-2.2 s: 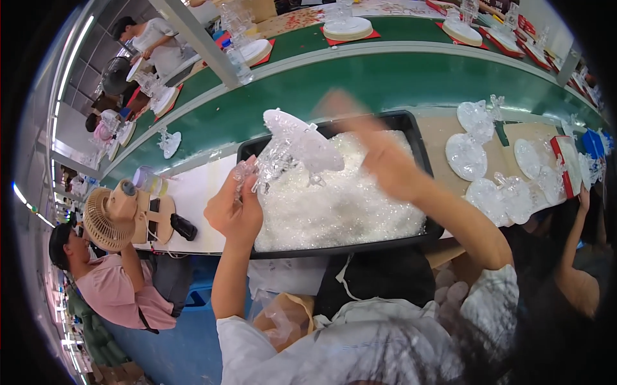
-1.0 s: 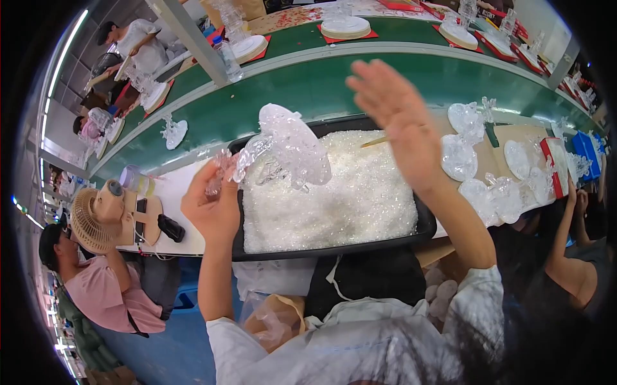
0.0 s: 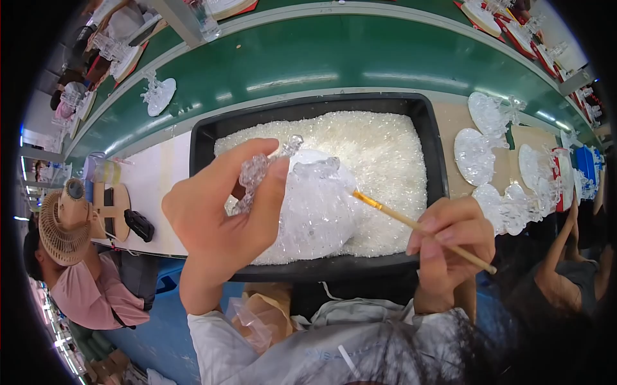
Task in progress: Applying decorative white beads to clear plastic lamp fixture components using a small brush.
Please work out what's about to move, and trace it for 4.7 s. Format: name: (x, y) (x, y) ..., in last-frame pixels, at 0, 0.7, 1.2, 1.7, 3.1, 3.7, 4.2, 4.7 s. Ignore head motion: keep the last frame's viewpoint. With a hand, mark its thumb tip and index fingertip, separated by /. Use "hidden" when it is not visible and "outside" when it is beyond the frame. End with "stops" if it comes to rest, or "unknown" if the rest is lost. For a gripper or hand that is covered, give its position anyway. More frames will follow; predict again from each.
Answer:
clear plastic ornament with round white base: (308, 197) (319, 193) (318, 194) (323, 196) (304, 200) (299, 200) (301, 198) (301, 195)
small wooden brush: (422, 230) (391, 250) (394, 246) (388, 254) (337, 273) (307, 267) (367, 273) (415, 251)
left hand: (276, 159)/(266, 144) (279, 190)/(268, 171) (293, 202)/(287, 182) (285, 196)/(275, 171) (266, 138)/(259, 114) (263, 132)/(254, 109) (254, 136)/(245, 109) (246, 161)/(232, 145)
right hand: (426, 241)/(442, 233) (385, 273)/(403, 257) (386, 256)/(398, 257) (387, 259)/(398, 255) (340, 307)/(362, 295) (316, 283)/(315, 289) (365, 303)/(387, 302) (417, 256)/(424, 252)

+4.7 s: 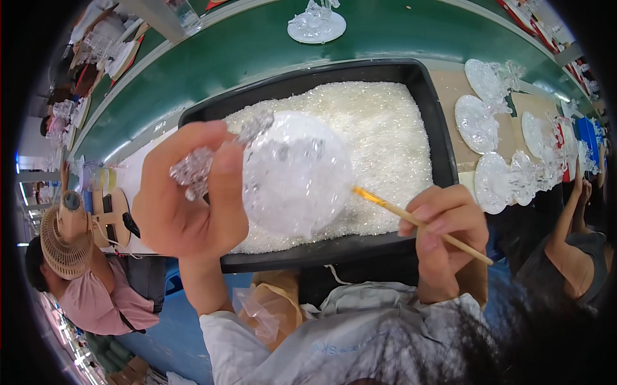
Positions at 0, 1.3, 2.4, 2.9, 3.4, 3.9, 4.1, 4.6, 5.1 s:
clear plastic ornament with round white base: (287, 171) (295, 188) (306, 198) (306, 198) (302, 193) (262, 147) (261, 33) (286, 4) (286, 4)
small wooden brush: (422, 225) (424, 237) (366, 238) (393, 252) (363, 243) (490, 189) (545, 49) (472, 25) (307, 37)
clear plastic ornament with round white base: (316, 23) (316, 23) (316, 23) (316, 23) (316, 23) (316, 23) (316, 23) (487, 36) (287, 100)
left hand: (224, 141)/(206, 126) (230, 170)/(200, 144) (254, 164)/(235, 133) (249, 167)/(240, 135) (257, 172)/(246, 146) (209, 100)/(198, 82) outside (230, 48)/(213, 24) (242, 113)/(199, 6)
right hand: (425, 230)/(433, 226) (420, 252)/(438, 244) (349, 248)/(356, 236) (381, 288)/(407, 262) (365, 281)/(386, 263) (548, 245)/(539, 208) (553, 38)/(540, 32) (498, 29)/(497, 25) (315, 31)/(294, 18)

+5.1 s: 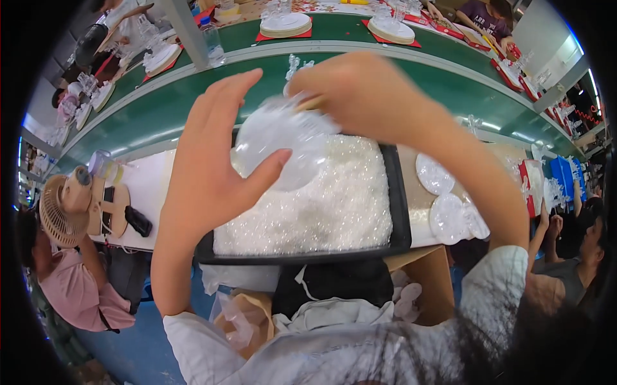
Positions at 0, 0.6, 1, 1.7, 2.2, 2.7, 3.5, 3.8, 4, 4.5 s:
small wooden brush: (310, 103) (325, 148) (333, 174) (337, 211) (325, 231) (356, 174) (319, 195) (335, 206) (352, 208) (346, 217)
clear plastic ornament with round white base: (286, 142) (254, 194) (254, 196) (249, 203) (251, 197) (252, 203) (255, 204) (267, 210) (276, 203) (289, 205)
left hand: (269, 144)/(262, 76) (240, 175)/(230, 174) (237, 178)/(229, 176) (224, 196)/(237, 163) (219, 195)/(225, 188) (222, 211)/(219, 201) (232, 219)/(227, 206) (255, 228)/(234, 214) (268, 233)/(241, 224) (285, 215)/(256, 219)
right hand: (315, 100)/(305, 89) (343, 190)/(352, 189) (310, 183)/(316, 187) (328, 225)/(333, 225) (313, 245)/(319, 244) (342, 173)/(344, 177) (314, 197)/(307, 196) (327, 205)/(326, 208) (341, 206)/(341, 209) (335, 220)/(337, 222)

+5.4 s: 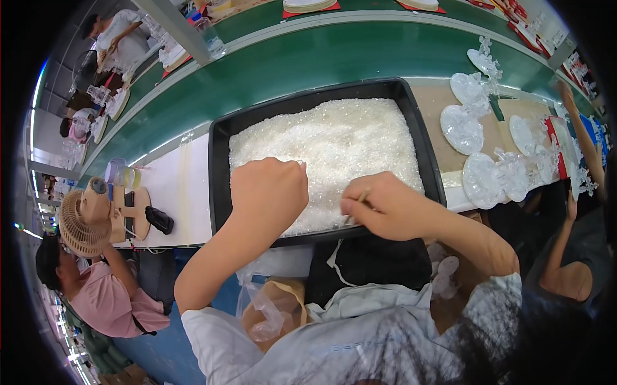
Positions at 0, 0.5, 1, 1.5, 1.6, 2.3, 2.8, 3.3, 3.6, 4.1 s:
small wooden brush: (361, 199) (401, 175) (388, 183) (406, 169) (411, 165) hidden hidden hidden hidden hidden
clear plastic ornament with round white base: (305, 169) (277, 180) (286, 175) (293, 157) (299, 158) (289, 136) (282, 137) (280, 143) (281, 146) (286, 146)
left hand: (304, 169)/(280, 189) (255, 167)/(236, 191) (271, 203)/(251, 208) (277, 202)/(262, 205) (273, 193)/(264, 202) (262, 172)/(259, 181) (259, 178)/(255, 182) (236, 167)/(252, 175) (230, 166)/(247, 177) (227, 166)/(244, 178)
right hand: (347, 205)/(350, 210) (398, 160)/(379, 176) (382, 170)/(362, 178) (409, 156)/(385, 156) (411, 140)/(384, 129) (363, 129)/(338, 86) (354, 164)/(316, 123) (379, 132)/(368, 63) (364, 155)/(309, 122) (373, 129)/(333, 83)

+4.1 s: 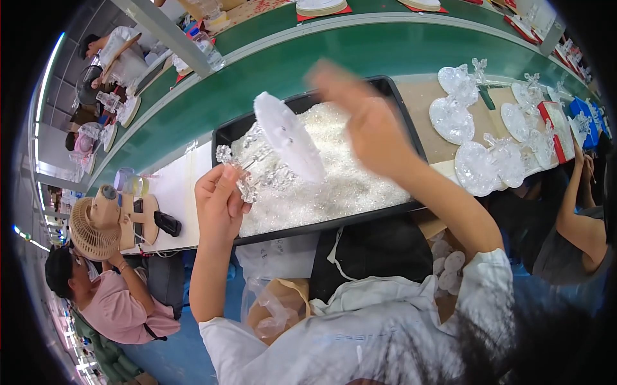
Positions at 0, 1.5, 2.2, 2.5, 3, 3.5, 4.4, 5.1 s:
small wooden brush: hidden hidden (390, 110) (390, 125) (390, 147) (379, 160) (411, 176) (379, 173)
clear plastic ornament with round white base: (278, 146) (278, 117) (278, 136) (282, 127) (282, 127) (325, 113) (283, 138) (295, 147)
left hand: (226, 166)/(241, 177) (223, 139)/(242, 148) (218, 150)/(237, 162) (221, 145)/(239, 156) (240, 156)/(249, 165) (274, 167)/(255, 117) (250, 135)/(225, 121) (253, 155)/(242, 142)
right hand: (354, 124)/(313, 85) (361, 165)/(314, 117) (378, 108)/(348, 53) (359, 155)/(305, 115) (385, 143)/(362, 82) (374, 156)/(353, 89) (489, 166)/(466, 137) (391, 180)/(393, 169)

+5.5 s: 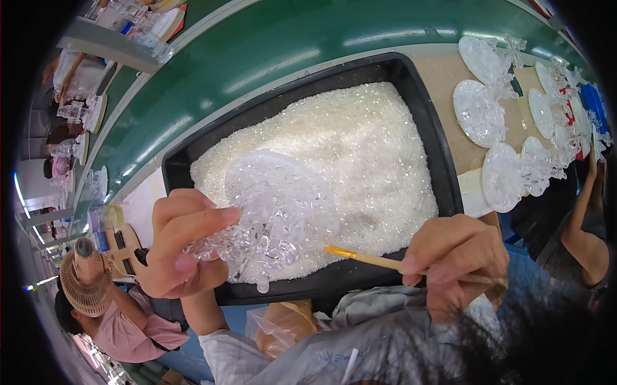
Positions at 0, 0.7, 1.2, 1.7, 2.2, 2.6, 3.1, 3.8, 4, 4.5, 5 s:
small wooden brush: (413, 268) (404, 273) (386, 274) (383, 273) (414, 269) (399, 266) (397, 270) (391, 273) (392, 271) (371, 280) (344, 285)
clear plastic ornament with round white base: (273, 214) (266, 228) (259, 231) (267, 231) (258, 219) (254, 224) (259, 226) (259, 227) (258, 227) (243, 237) (235, 244)
left hand: (218, 238)/(188, 251) (229, 285)/(175, 281) (210, 291)/(175, 280) (220, 286)/(181, 275) (188, 232)/(140, 222) (185, 235)/(136, 220) (184, 237)/(139, 223) (182, 235)/(137, 220) (183, 234)/(136, 215) (196, 231)/(139, 209) (210, 242)/(157, 228)
right hand: (424, 274)/(424, 270) (414, 286)/(417, 280) (415, 301)/(416, 289) (409, 307)/(410, 289) (427, 294)/(446, 276) (394, 285)/(408, 276) (395, 288)/(407, 285) (384, 295)/(395, 289) (387, 292)/(397, 289) (376, 310)/(380, 296) (358, 323)/(356, 316)

